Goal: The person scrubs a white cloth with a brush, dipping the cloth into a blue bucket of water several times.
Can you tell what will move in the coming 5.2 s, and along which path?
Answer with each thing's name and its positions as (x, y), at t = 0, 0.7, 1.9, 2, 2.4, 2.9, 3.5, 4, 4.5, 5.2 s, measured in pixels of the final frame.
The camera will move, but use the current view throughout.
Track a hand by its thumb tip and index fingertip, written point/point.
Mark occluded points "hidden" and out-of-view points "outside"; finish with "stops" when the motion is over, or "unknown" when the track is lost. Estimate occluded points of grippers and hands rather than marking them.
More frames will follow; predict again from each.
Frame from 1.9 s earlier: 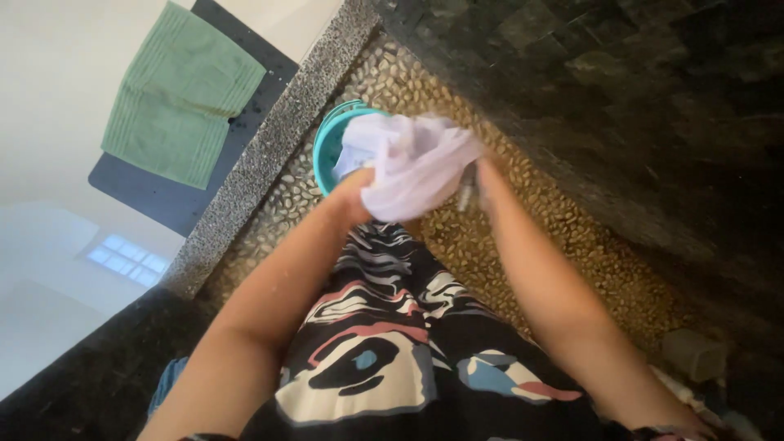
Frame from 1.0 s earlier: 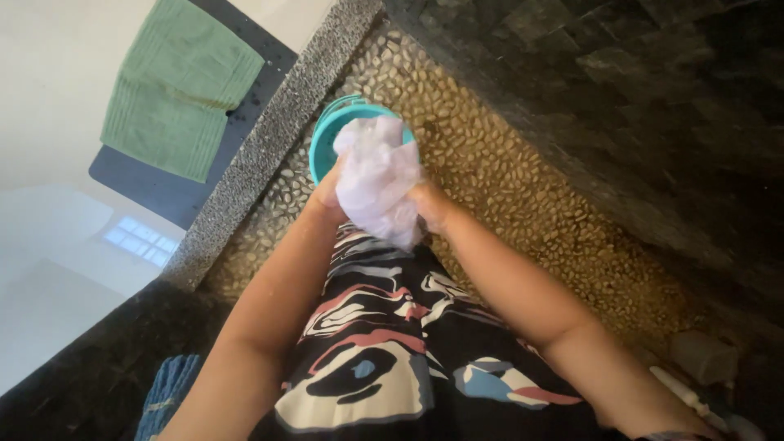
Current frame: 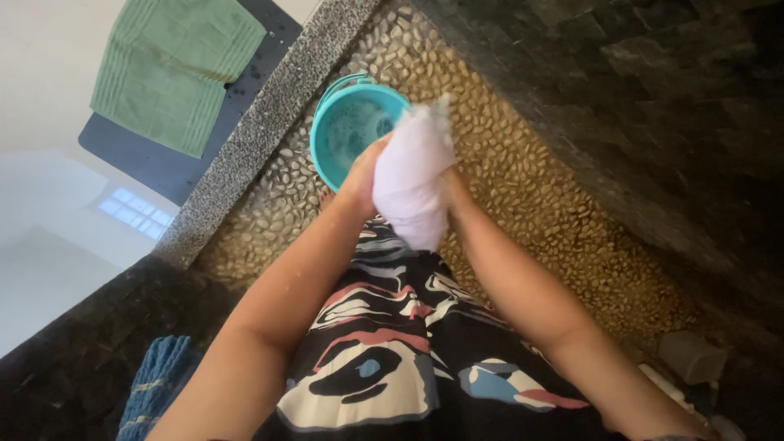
white cloth: (413, 178) (416, 188) (402, 171) (405, 177) (413, 173) (409, 196) (417, 184) (428, 135) (405, 139) (403, 176)
wooden scrub brush: hidden hidden (481, 177) (480, 184) (485, 187) (493, 192) (515, 183) (517, 182) (482, 186) (477, 195)
left hand: (399, 136)/(422, 135) (385, 141)/(414, 151) (405, 139)/(408, 130) (410, 136)/(416, 130) (392, 138)/(409, 116) (412, 134)/(426, 141) (405, 143)/(410, 137) (423, 169)/(395, 105) (372, 122)/(385, 118) (403, 141)/(415, 138)
right hand: (408, 168)/(398, 158) (421, 169)/(417, 146) (410, 192)/(402, 124) (405, 195)/(407, 123) (424, 201)/(451, 119) (410, 224)/(417, 152) (432, 208)/(412, 169) (416, 168)/(442, 127) (390, 187)/(395, 164) (385, 196)/(387, 181)

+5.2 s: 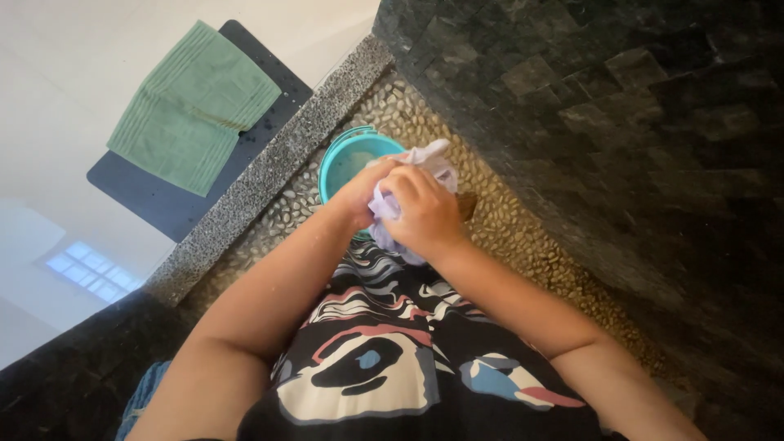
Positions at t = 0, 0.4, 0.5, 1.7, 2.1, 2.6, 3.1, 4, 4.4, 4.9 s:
white cloth: (398, 190) (398, 154) (395, 155) (372, 159) (379, 156) (383, 196) (393, 176) (351, 155) (353, 162) (354, 163)
wooden scrub brush: (466, 206) (463, 202) (458, 207) (444, 240) (419, 252) (382, 145) (463, 78) (363, 212) (375, 190) (369, 217)
left hand: (399, 161)/(410, 160) (380, 142)/(396, 141) (381, 137)/(398, 139) (374, 167)/(387, 156) (386, 164)/(393, 138) (395, 181)/(399, 177) (391, 188)/(402, 179) (379, 129)/(391, 145) (382, 145)/(402, 142) (389, 145)/(410, 153)
right hand: (381, 204)/(385, 189) (379, 203)/(384, 185) (377, 209)/(383, 186) (458, 175)/(436, 196) (421, 219)/(400, 225) (365, 176)/(365, 123) (437, 93)/(450, 63) (363, 187)/(384, 171) (388, 152)/(401, 147) (394, 150)/(406, 147)

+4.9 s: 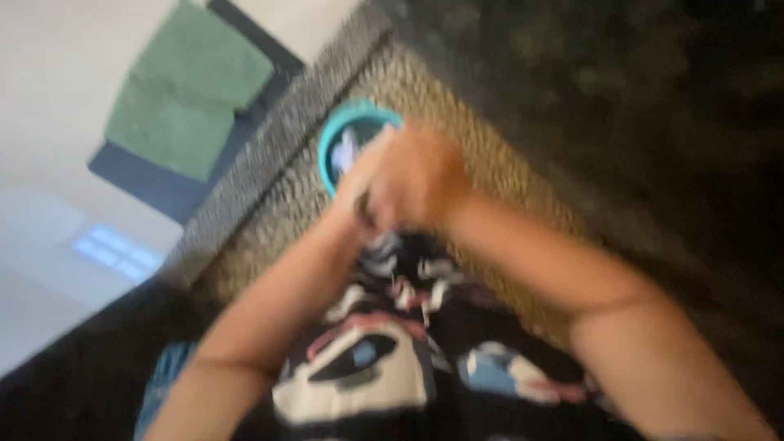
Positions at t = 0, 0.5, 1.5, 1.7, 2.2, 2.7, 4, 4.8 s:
white cloth: (348, 152) (373, 168) (358, 159) (386, 181) (382, 176) (386, 191) (376, 124) (394, 178)
wooden scrub brush: (365, 208) (364, 214) (363, 224) (482, 92) (417, 128) (407, 156) (364, 188) (496, 188)
left hand: (383, 130)/(406, 138) (379, 141)/(379, 161) (395, 145)/(407, 159) (380, 128)/(393, 141) (387, 138)/(400, 154) (381, 137)/(394, 149) (384, 115)/(398, 138) (372, 118)/(391, 166)
right hand: (386, 137)/(399, 132) (474, 109)/(469, 116) (386, 138)/(399, 128) (434, 92)/(445, 90) (412, 126)/(426, 122) (404, 148)/(414, 151) (383, 155)/(391, 152) (480, 190)/(481, 177)

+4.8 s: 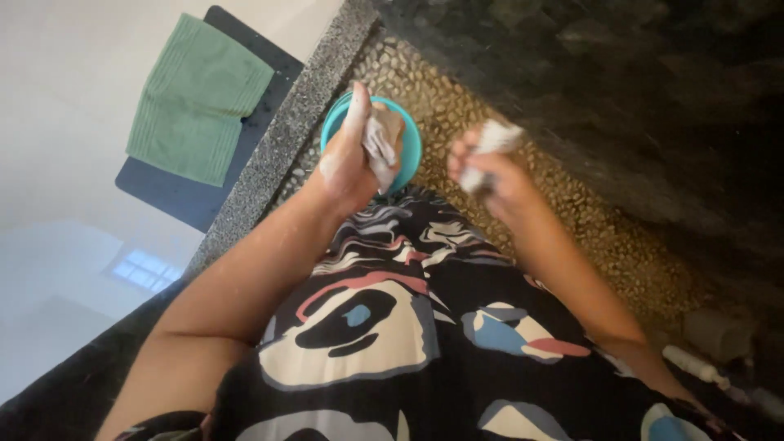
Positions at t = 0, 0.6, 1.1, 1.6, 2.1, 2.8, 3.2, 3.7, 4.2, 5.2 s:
white cloth: (381, 145) (426, 148) (432, 145) (433, 128) (440, 129) (440, 138) (427, 111) (413, 100) (396, 135) (401, 131)
wooden scrub brush: (489, 156) (474, 127) (479, 126) (512, 125) (522, 126) (521, 132) (506, 132) (434, 145) (454, 122) (458, 83)
left hand: (354, 82)/(377, 132) (411, 145)/(416, 111) (432, 146)/(413, 141) (410, 149)/(399, 133) (393, 137)/(375, 131) (384, 132)/(398, 106) (417, 148)/(399, 119) (400, 122)/(416, 115) (378, 103)/(396, 104) (382, 116)/(399, 111)
right hand: (473, 159)/(474, 146) (446, 141)/(435, 125) (454, 144)/(457, 125) (493, 122)/(489, 103) (509, 119)/(504, 102) (514, 125)/(505, 105) (489, 127)/(490, 109) (410, 171)/(419, 147) (438, 138)/(434, 111) (419, 112)/(438, 85)

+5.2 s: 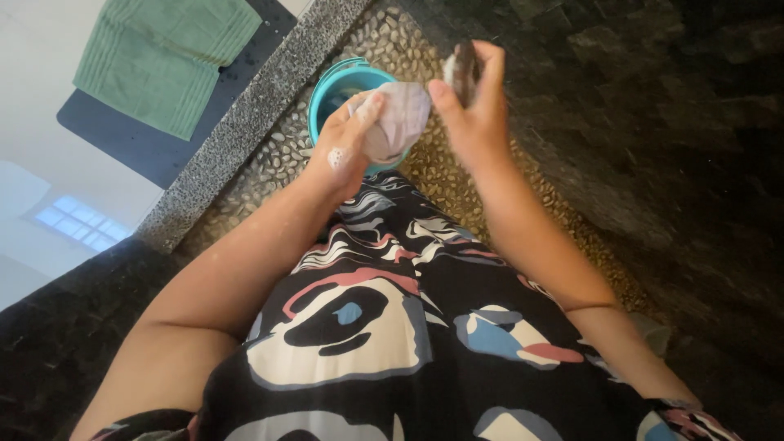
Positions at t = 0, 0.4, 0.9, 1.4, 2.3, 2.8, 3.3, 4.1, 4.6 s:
white cloth: (394, 119) (352, 107) (393, 62) (392, 110) (411, 113) (396, 102) (380, 90) (390, 101) (397, 108)
wooden scrub brush: (462, 74) (372, 113) (375, 115) (463, 62) (483, 98) (385, 82) (401, 53) (382, 74) (429, 127)
left hand: (376, 100)/(394, 96) (358, 103)/(387, 92) (362, 82)/(392, 74) (361, 93)/(394, 81) (365, 80)/(396, 85) (357, 77)/(395, 70) (355, 69)/(387, 47) (362, 62)/(404, 44) (368, 85)/(408, 86)
right hand: (417, 101)/(439, 73) (363, 118)/(380, 59) (367, 117)/(372, 51) (451, 29)/(438, 19) (449, 102)/(469, 82) (349, 122)/(370, 43) (349, 100)/(379, 29) (392, 60)/(421, 30) (448, 95)/(416, 93)

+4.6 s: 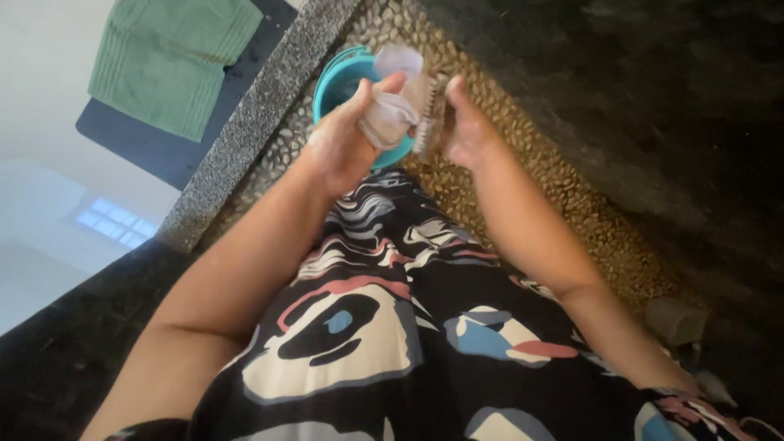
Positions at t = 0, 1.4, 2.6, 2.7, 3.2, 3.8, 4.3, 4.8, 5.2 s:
white cloth: (394, 100) (379, 119) (362, 135) (349, 130) (390, 123) (431, 133) (426, 129) (425, 110) (418, 100)
wooden scrub brush: (431, 116) hidden (418, 154) (409, 152) (452, 157) (487, 171) (489, 164) (494, 156) (499, 130)
left hand: (363, 79)/(405, 76) (415, 157)/(411, 169) (358, 187)/(366, 164) (346, 184)/(353, 165) (335, 190)/(327, 182) (393, 127)/(411, 132) (370, 101)/(417, 93) (376, 71)/(426, 62) (393, 70)/(443, 62)
right hand: (449, 82)/(416, 81) (393, 132)/(385, 116) (395, 108)/(387, 122) (388, 115)/(381, 111) (469, 121)/(437, 93) (513, 142)/(465, 88) (505, 139)/(464, 98) (513, 131)/(480, 97) (500, 107)/(466, 65)

